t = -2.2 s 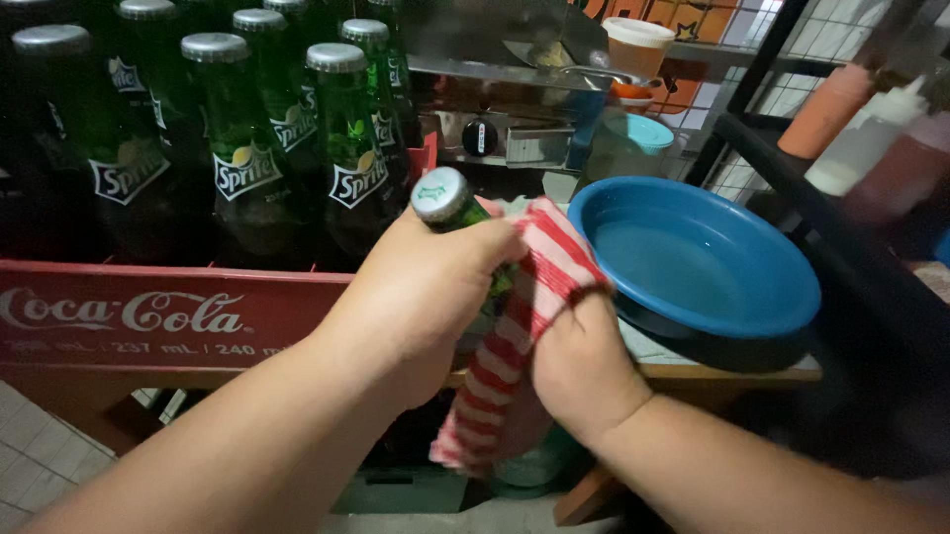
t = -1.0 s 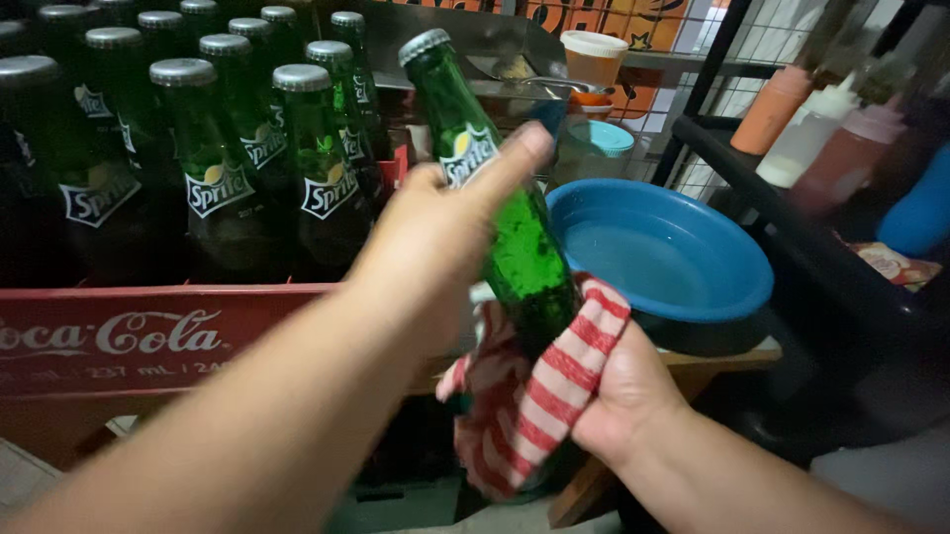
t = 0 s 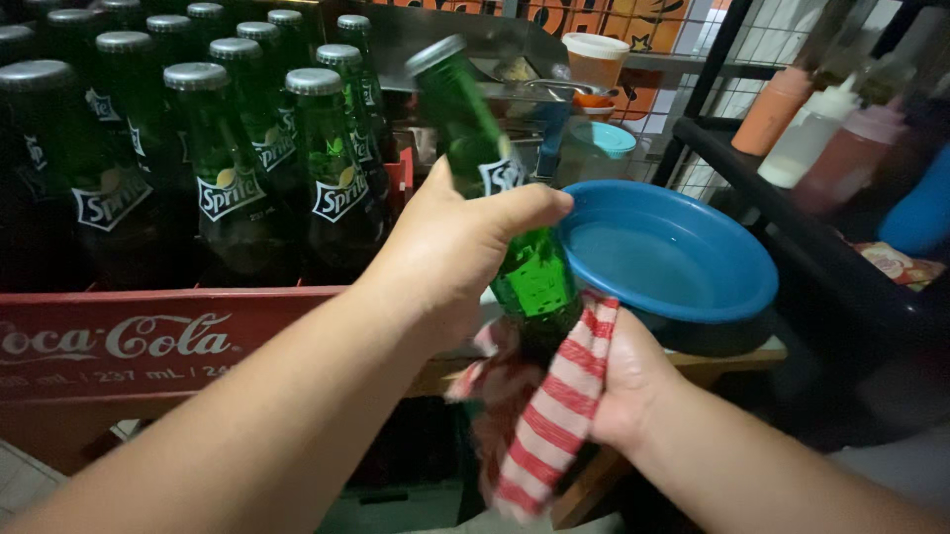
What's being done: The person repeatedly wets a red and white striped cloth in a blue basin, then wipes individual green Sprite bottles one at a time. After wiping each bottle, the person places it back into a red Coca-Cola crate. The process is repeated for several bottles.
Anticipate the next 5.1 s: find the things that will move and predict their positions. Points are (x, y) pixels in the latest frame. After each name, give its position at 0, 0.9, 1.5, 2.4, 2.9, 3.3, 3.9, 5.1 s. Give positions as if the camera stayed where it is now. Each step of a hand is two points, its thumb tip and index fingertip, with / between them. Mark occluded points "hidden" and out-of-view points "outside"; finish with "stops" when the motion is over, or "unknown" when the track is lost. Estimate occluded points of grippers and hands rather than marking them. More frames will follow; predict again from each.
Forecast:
red and white striped cloth: (543, 403) (550, 385) (599, 365) (606, 385) (599, 390) (576, 429) (598, 357) (605, 223)
green Sprite bottle: (508, 211) (510, 199) (501, 236) (502, 210) (520, 201) (542, 204) (519, 205) (538, 293)
left hand: (566, 193)/(533, 156) (564, 168)/(538, 146) (541, 175)/(530, 182) (539, 164)/(538, 162) (545, 134)/(553, 156) (595, 186)/(598, 185) (567, 264)/(565, 260) (572, 361)/(583, 362)
right hand: (563, 269)/(501, 313) (567, 260)/(517, 295) (616, 265)/(576, 275) (600, 270)/(562, 300) (603, 266)/(561, 281) (558, 291)/(515, 326) (588, 278)/(559, 273) (625, 130)/(587, 148)

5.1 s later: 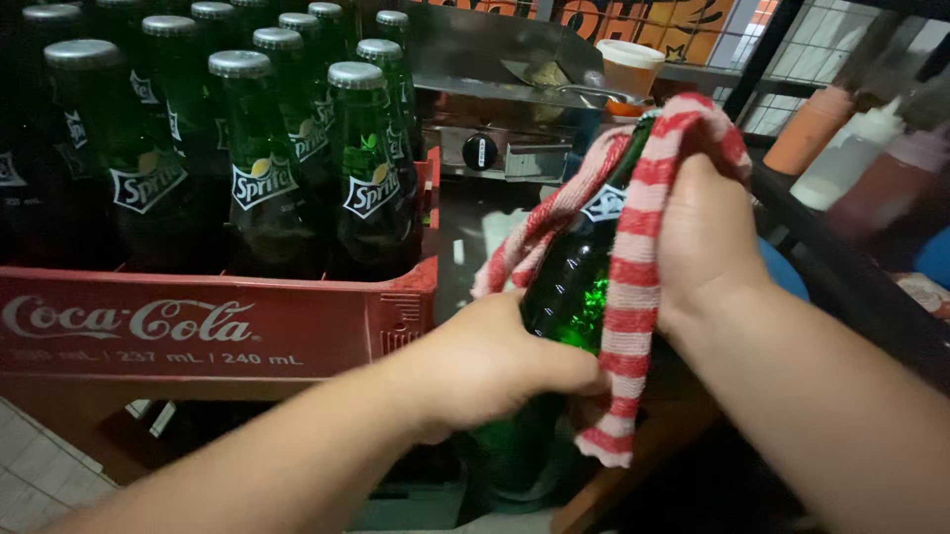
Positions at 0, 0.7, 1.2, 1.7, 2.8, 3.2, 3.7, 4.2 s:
red and white striped cloth: (641, 237) (677, 240) (661, 271) (623, 273) (598, 365) (573, 454) (592, 400) (664, 307)
green Sprite bottle: (572, 304) (595, 299) (587, 322) (563, 346) (545, 256) (587, 210) (511, 236) (491, 245)
left hand: (609, 378)/(615, 378) (578, 410)/(556, 346) (578, 440)/(547, 372) (608, 416)/(604, 368) (590, 324)/(596, 297) (661, 310)/(653, 266) (525, 145)/(527, 166) (488, 171)/(511, 219)
right hand: (670, 144)/(629, 159) (688, 90)/(663, 158) (690, 145)/(643, 188) (624, 222)/(605, 223) (582, 347)/(582, 362) (621, 299)/(551, 301) (600, 288)/(550, 304) (657, 280)/(641, 281)

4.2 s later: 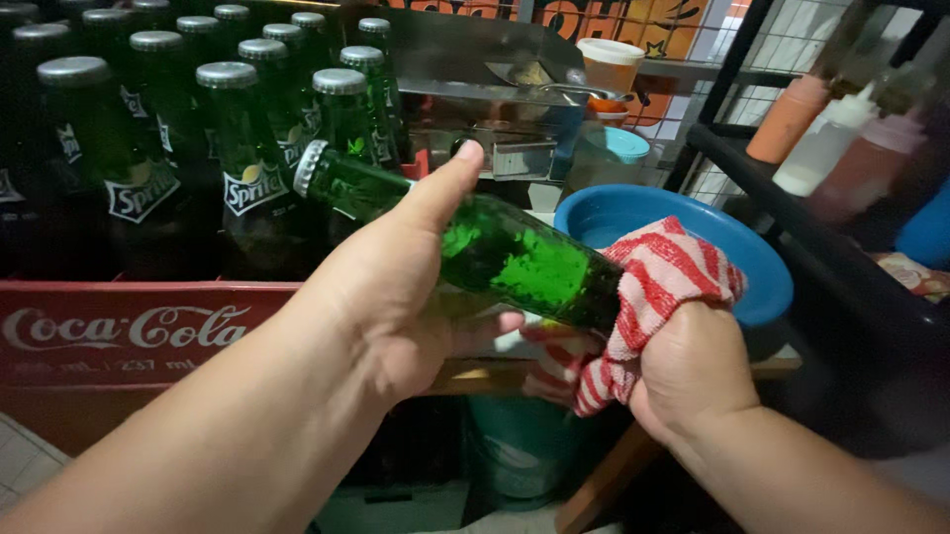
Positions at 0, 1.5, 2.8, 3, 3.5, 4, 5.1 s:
red and white striped cloth: (646, 297) (518, 293) (493, 312) (490, 313) (492, 318) (525, 301) (695, 256)
green Sprite bottle: (475, 245) (352, 4) (384, 96) (386, 91) hidden hidden (395, 112)
left hand: (466, 174)/(492, 219) outside (383, 63)/(365, 68) (370, 66)/(356, 61) (436, 16)/(333, 75) (466, 117)/outside (659, 253)/(615, 222)
right hand: (638, 271)/(623, 273) (530, 225)/(527, 228) (486, 228)/(490, 230) (491, 231)/(494, 231) (498, 231)/(490, 222) (532, 169)/(522, 184) (753, 263)/(765, 278)

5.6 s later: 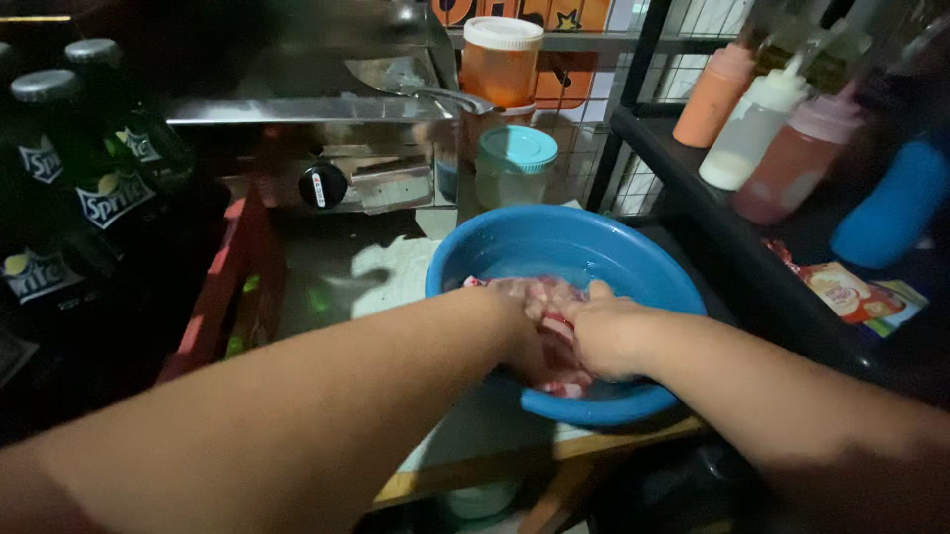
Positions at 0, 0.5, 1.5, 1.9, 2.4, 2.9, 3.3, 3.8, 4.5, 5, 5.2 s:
red and white striped cloth: (549, 326) (569, 284) (568, 313) (570, 322) (591, 252) (557, 298) (550, 307) (557, 295) (576, 273) (552, 301) (550, 286)
left hand: (545, 386)/(557, 357) (575, 268)/(570, 283) (525, 285)/(520, 242) (549, 355)/(580, 307) (573, 213)/(598, 251) (568, 254)/(570, 292) (579, 261)/(573, 283) (555, 372)/(541, 336) (578, 168)/(597, 181) (504, 213)/(507, 203) (539, 206)/(544, 193)
right hand: (581, 362)/(557, 306) (609, 191)/(599, 192) (576, 270)/(572, 258) (596, 327)/(596, 304) (677, 121)/(647, 156) (582, 168)/(560, 214) (578, 175)/(561, 213) (589, 346)/(585, 325) (597, 177)/(549, 211) (594, 202)/(576, 213) (562, 252)/(537, 249)

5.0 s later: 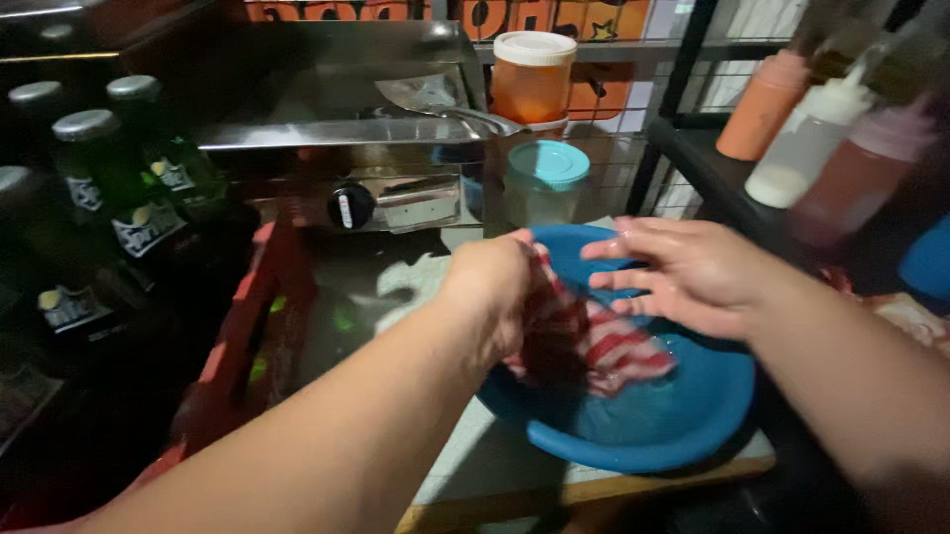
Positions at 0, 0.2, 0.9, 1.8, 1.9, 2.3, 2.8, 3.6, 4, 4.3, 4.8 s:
red and white striped cloth: (582, 334) (580, 319) (607, 335) (605, 335) (603, 332) (582, 265) (604, 252) (594, 341) (607, 360) (598, 262) (619, 278)
left hand: (532, 240)/(535, 230) (569, 235)/(574, 221) (599, 357)/(580, 314) (598, 349)/(592, 352) (580, 361)/(553, 330) (603, 344)/(600, 314) (589, 159)/(619, 197) (609, 189)/(631, 196) (612, 202)/(622, 226) (589, 184)/(603, 183) (588, 254)/(594, 280)
right hand: (628, 230)/(609, 241) (593, 283)/(567, 278) (603, 282)/(603, 304) (614, 225)/(616, 277) (587, 276)/(618, 297) (645, 188)/(627, 202) (634, 222)/(568, 245) (567, 302)/(551, 306) (568, 303)/(581, 340) (572, 300)/(563, 311) (634, 197)/(614, 238)

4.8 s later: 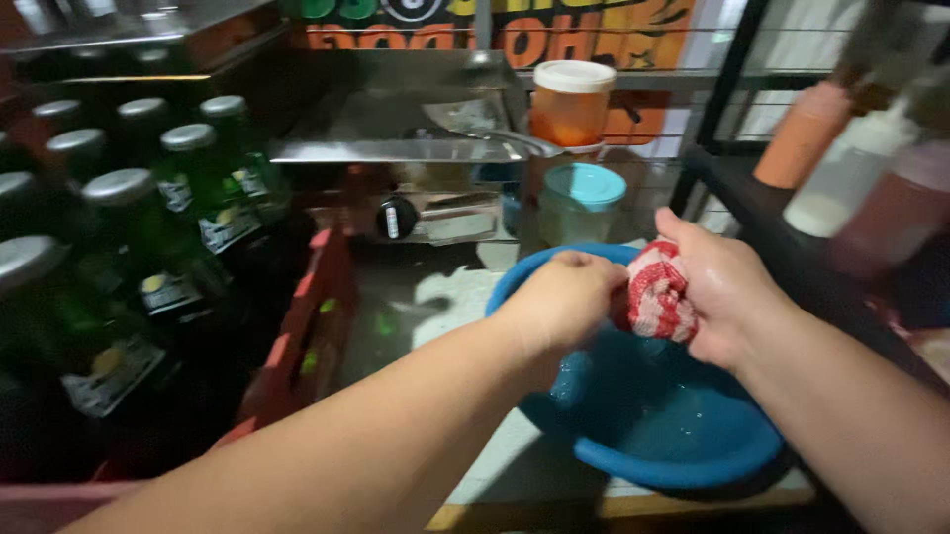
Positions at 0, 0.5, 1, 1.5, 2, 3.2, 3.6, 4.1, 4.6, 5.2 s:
red and white striped cloth: (653, 294) (557, 249) (411, 325) (379, 332) (405, 308) (481, 187) (452, 216) (325, 205) (307, 255) (435, 242)
green Sprite bottle: (252, 178) (252, 178) (252, 178) (259, 168) (265, 167) (375, 303) (377, 345) (379, 365) (374, 376) (375, 346)
left hand: (625, 269)/(630, 294) (530, 215)/(523, 235) (493, 310)/(473, 263) (264, 110)/(219, 103) (255, 103)/(230, 100) (386, 139)/(358, 171) (396, 246)/(362, 248) (374, 293)/(357, 269) (373, 299)/(348, 294) (388, 286)/(330, 245)
right hand: (670, 218)/(649, 255) (608, 181)/(529, 240) (430, 180)/(361, 230) (361, 193)/(314, 271) (409, 210)/(360, 255) (535, 87)/(455, 99) (454, 143)/(409, 151) (309, 242)/(318, 237) (284, 297)/(258, 245) (466, 172)/(414, 176)

